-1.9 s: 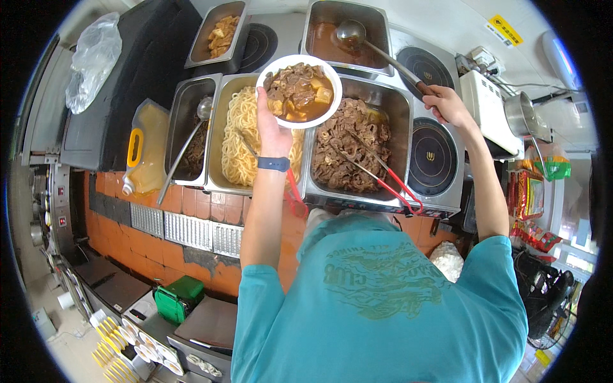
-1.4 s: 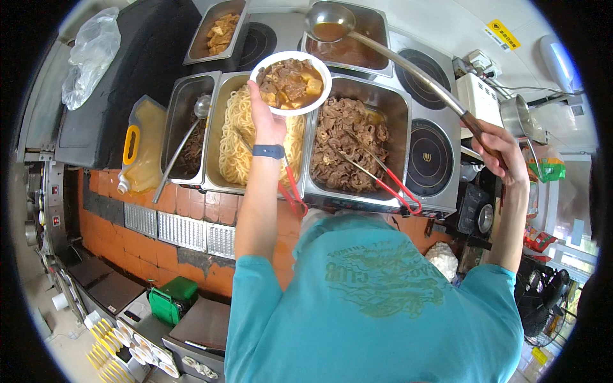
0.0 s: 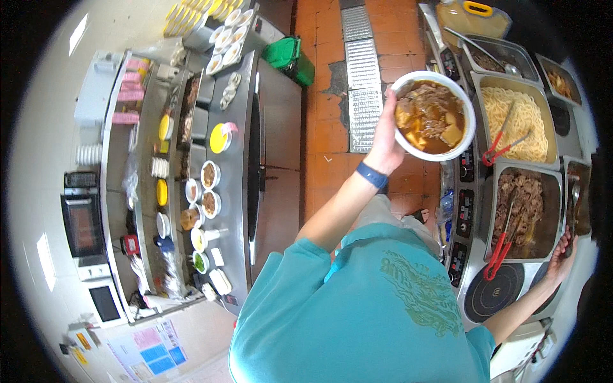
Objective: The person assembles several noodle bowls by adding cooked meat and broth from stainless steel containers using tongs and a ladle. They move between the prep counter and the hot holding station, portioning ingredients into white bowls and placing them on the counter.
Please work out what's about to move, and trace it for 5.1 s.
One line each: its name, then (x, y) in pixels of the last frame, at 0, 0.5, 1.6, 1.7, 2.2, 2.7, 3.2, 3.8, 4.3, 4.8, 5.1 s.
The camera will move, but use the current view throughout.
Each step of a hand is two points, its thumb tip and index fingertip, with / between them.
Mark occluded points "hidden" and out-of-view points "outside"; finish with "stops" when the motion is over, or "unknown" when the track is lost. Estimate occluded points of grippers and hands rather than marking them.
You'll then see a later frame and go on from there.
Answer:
white bowl of beef, tofu and broth: (431, 116) (322, 136) (264, 127) (263, 121) (259, 102) (253, 97) (211, 106) (208, 114) (211, 111) (209, 106) (208, 104)
long steel ladle with wooden handle: (573, 216) (568, 221) (569, 231) (569, 231) (569, 231) hidden hidden hidden hidden hidden hidden
red-handled steel tongs: (504, 142) (504, 142) (504, 142) (504, 142) (499, 121) outside (213, 46) (194, 72) (198, 85) (201, 84) (197, 77)
left hand: (389, 91)/(413, 90) (282, 132)/(304, 123) (236, 126)/(253, 119) (236, 121)/(254, 115) (233, 102)/(251, 98) (226, 104)/(242, 97) (195, 119)/(206, 110) (199, 130)/(204, 124) (204, 126)/(208, 123) (204, 120)/(207, 117) (201, 118)/(204, 113)
right hand: (574, 239)/(569, 227) (563, 260)/(561, 244) (509, 179)/(498, 180) (509, 174)/(496, 173) (480, 139)/(472, 133) (339, 30)/(333, 35) (222, 52)/(225, 60) (203, 64)/(203, 59) (202, 84)/(209, 78) (206, 83)/(211, 80) (202, 74)/(208, 74)

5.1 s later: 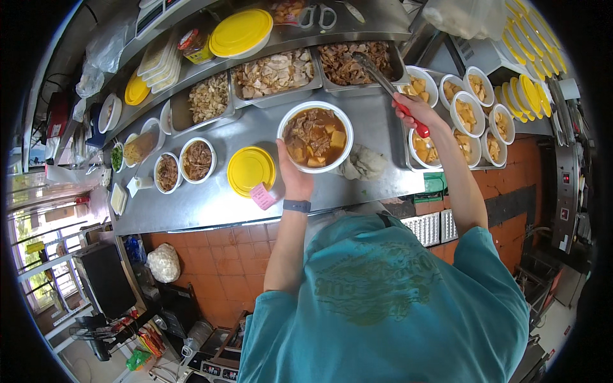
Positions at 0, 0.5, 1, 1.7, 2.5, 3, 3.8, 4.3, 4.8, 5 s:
white bowl of beef, tofu and broth: (315, 137) (332, 125) (327, 134) (286, 170) (247, 157) (252, 141) hidden hidden (250, 146) (243, 153)
red-handled steel tongs: (388, 88) (390, 134) (384, 139) (308, 78) (317, 94) (306, 131) (292, 149) (288, 162) (320, 103) (314, 89)
portion of brown meat slices: (359, 58) (336, 107) (327, 144) (289, 183) (249, 167) (253, 151) hidden hidden (250, 157) (243, 165)
portion of pale meat slices: hidden hidden hidden hidden (281, 75) (258, 105) (242, 138) (249, 135) (256, 131) (249, 138)
left hand: (278, 141)/(295, 128) (293, 123)/(311, 113) (286, 136)/(306, 123) (248, 180)/(263, 165) (214, 159)/(234, 147) (221, 144)/(237, 133) unknown
right hand: (395, 93)/(396, 106) (412, 154)/(419, 165) (415, 161)/(423, 161) (312, 85)/(333, 86) (320, 94)/(325, 108) (316, 150)/(317, 165) (305, 179)/(316, 167) (302, 185)/(312, 172) (329, 124)/(341, 129) (318, 101)/(335, 106)

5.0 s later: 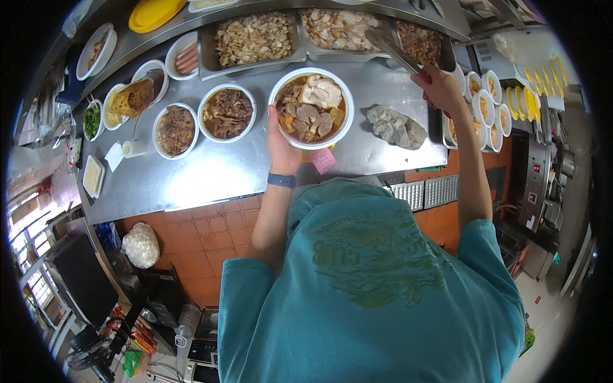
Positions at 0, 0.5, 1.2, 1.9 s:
white bowl of beef, tofu and broth: (310, 108) (289, 126) (281, 126) (274, 118)
red-handled steel tongs: (404, 60) (288, 42) (285, 31) (306, 42)
portion of brown meat slices: (309, 122) (290, 139) (283, 138) (279, 129)
portion of pale meat slices: (322, 92) (298, 108) (287, 107) (280, 99)
left hand: (268, 107)/(287, 96) (248, 133)/(262, 118) (243, 135)/(255, 119) (237, 129)/(248, 112)
right hand: (413, 75)/(421, 82) (293, 48)/(310, 35) (283, 37)/(302, 27) (304, 42)/(321, 52)

